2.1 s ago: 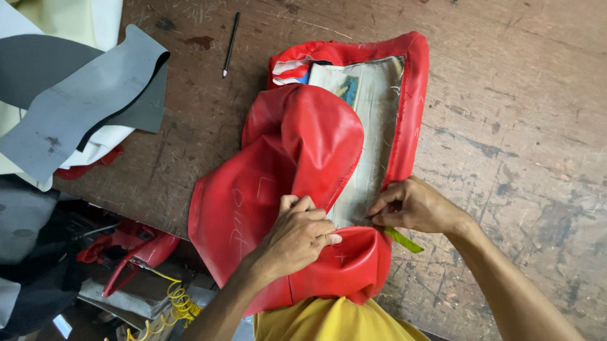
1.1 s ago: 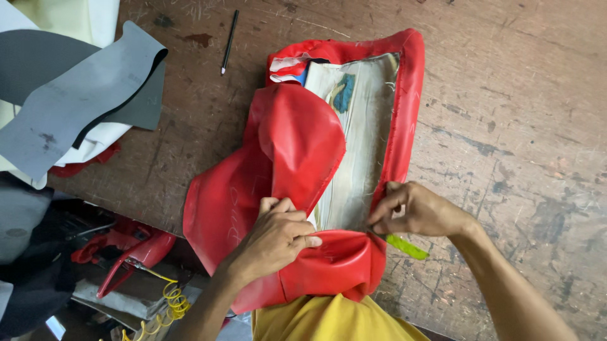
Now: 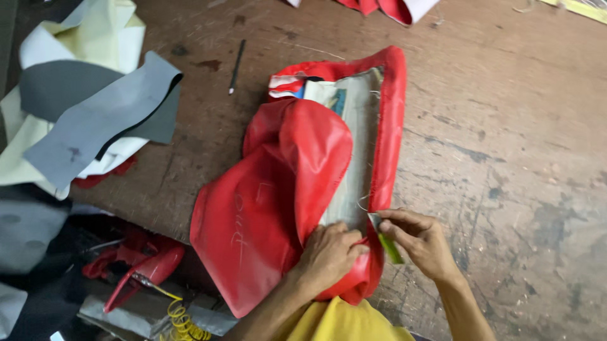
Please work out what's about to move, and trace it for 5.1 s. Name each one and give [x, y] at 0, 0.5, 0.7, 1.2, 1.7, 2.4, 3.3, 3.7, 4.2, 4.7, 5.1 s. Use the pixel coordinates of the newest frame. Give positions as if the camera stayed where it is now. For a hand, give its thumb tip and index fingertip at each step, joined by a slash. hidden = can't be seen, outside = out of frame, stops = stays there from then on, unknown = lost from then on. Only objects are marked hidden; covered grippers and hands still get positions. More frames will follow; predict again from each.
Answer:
blade knife with yellow-green handle: [385, 239] [404, 255] [399, 259] [380, 242] [372, 241] [376, 257] [365, 252] [365, 257] [365, 263] [363, 267] [371, 280]
left hand: [366, 248]/[357, 244] [361, 251]/[354, 237] [362, 250]/[358, 234] [362, 250]/[352, 244] [359, 252]/[352, 245] [357, 258]/[348, 253] [352, 267]/[344, 262] [347, 276]/[343, 272] [342, 284]/[340, 279] [339, 293]/[336, 290] [336, 300]/[331, 296]
right hand: [389, 227]/[381, 217] [409, 245]/[403, 236] [404, 245]/[399, 238] [382, 247]/[381, 235] [377, 251]/[377, 237] [381, 270]/[380, 255] [371, 264]/[369, 251] [374, 272]/[372, 258] [374, 278]/[374, 265] [373, 283]/[370, 269] [377, 291]/[375, 277]

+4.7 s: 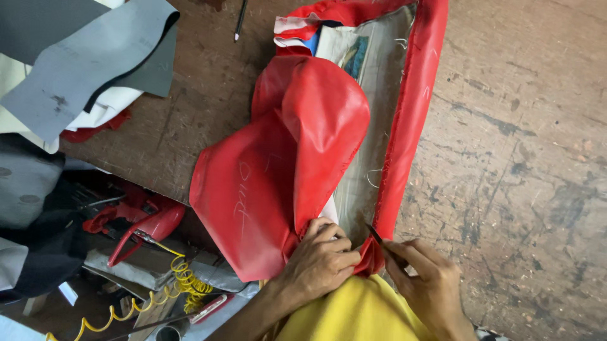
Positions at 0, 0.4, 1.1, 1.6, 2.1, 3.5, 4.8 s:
red vinyl seat cover: [321, 140] [321, 141] [320, 140] [320, 143] [319, 143] [340, 161] [317, 119]
blade knife with yellow-green handle: [380, 242] [388, 255] [375, 245] [380, 250] [378, 262] [428, 240] [388, 199]
left hand: [353, 266]/[351, 263] [351, 273]/[345, 269] [349, 278]/[345, 273] [346, 282]/[342, 279] [337, 286]/[336, 283] [389, 248]/[378, 237] [373, 206]/[369, 191]
right hand: [390, 258]/[389, 244] [394, 266]/[393, 252] [382, 259]/[381, 244] [388, 263]/[388, 251] [385, 272]/[383, 259] [430, 234]/[427, 223] [388, 205]/[389, 191]

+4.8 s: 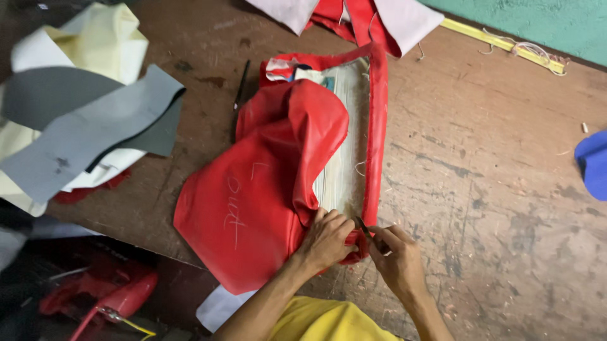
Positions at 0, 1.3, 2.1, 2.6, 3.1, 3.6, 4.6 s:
blade knife with yellow-green handle: [370, 236] [367, 242] [367, 248] [385, 252] [362, 244] [387, 259] [361, 250]
left hand: [356, 246]/[351, 231] [367, 253]/[343, 246] [363, 253]/[340, 248] [359, 253]/[360, 236] [342, 255]/[345, 250] [353, 262]/[331, 249] [340, 257]/[337, 256]
right hand: [370, 243]/[370, 229] [370, 252]/[368, 238] [370, 256]/[368, 244] [389, 264]/[389, 249] [369, 256]/[366, 241] [394, 269]/[394, 256] [363, 256]/[359, 242]

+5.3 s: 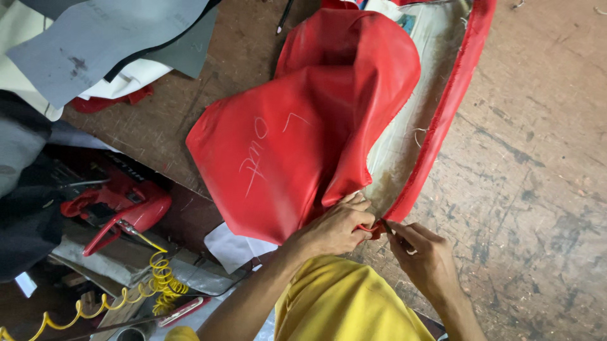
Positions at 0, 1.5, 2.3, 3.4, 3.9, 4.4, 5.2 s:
red vinyl seat cover: [341, 114] [343, 115] [342, 117] [342, 117] [349, 120] [337, 126] [529, 108]
blade knife with yellow-green handle: [392, 233] [383, 241] [382, 241] [374, 238] [413, 258] hidden hidden
left hand: [366, 234]/[364, 232] [352, 254]/[353, 245] [349, 254]/[348, 246] [340, 250]/[341, 243] [360, 248]/[369, 224] [289, 217]/[273, 202] outside
right hand: [391, 237]/[390, 222] [385, 248]/[383, 231] [383, 248]/[380, 230] [374, 244]/[373, 227] [424, 249]/[426, 236] [378, 226]/[381, 223] outside

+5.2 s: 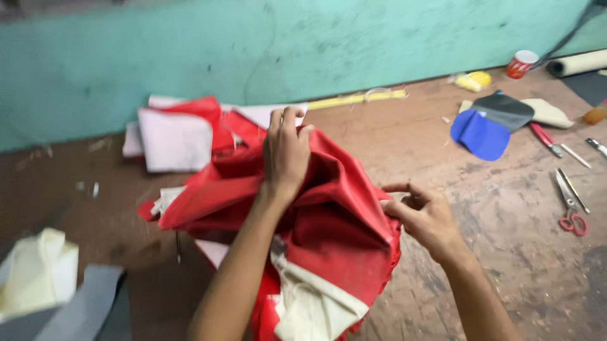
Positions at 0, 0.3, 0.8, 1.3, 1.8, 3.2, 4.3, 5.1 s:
red vinyl seat cover: [303, 223] [312, 199] [343, 201] [358, 199] [320, 225] [397, 262] [403, 275] [404, 286]
blade knife with yellow-green handle: hidden [413, 142] [374, 117] [354, 138] [364, 166] hidden hidden hidden
left hand: [319, 122]/[306, 114] [375, 199]/[385, 141] [345, 196]/[339, 167] [333, 220]/[324, 185] [262, 275]/[261, 246] [338, 232]/[336, 222] [385, 277]/[376, 260] [371, 329]/[372, 311]
right hand: [385, 206]/[382, 192] [381, 158]/[371, 138] [355, 141]/[351, 124] [339, 107]/[315, 117] [363, 144]/[350, 140] [535, 241]/[542, 246] [549, 281]/[555, 275] [557, 274]/[555, 271]

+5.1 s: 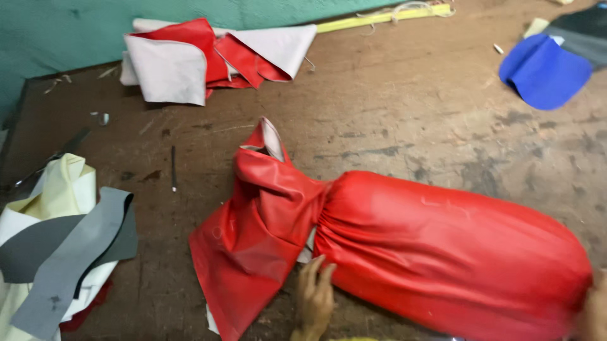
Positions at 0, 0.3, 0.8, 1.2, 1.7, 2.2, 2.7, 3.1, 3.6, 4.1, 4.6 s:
red vinyl seat cover: [389, 242] [371, 247] [397, 239] [409, 236] stops
blade knife with yellow-green handle: hidden hidden hidden hidden [435, 274] [435, 280] [448, 279] hidden hidden hidden hidden
left hand: [325, 282]/[329, 266] [309, 295]/[309, 288] [355, 233]/[353, 229] [381, 236]/[379, 234] [375, 231]/[371, 217] [368, 209]/[364, 206] [337, 220]/[334, 199] stops
right hand: [587, 262]/[586, 257] outside/[597, 311] [591, 252]/[589, 250] outside [434, 280]/[428, 260] [430, 280]/[424, 270] [429, 281]/[431, 274] stops

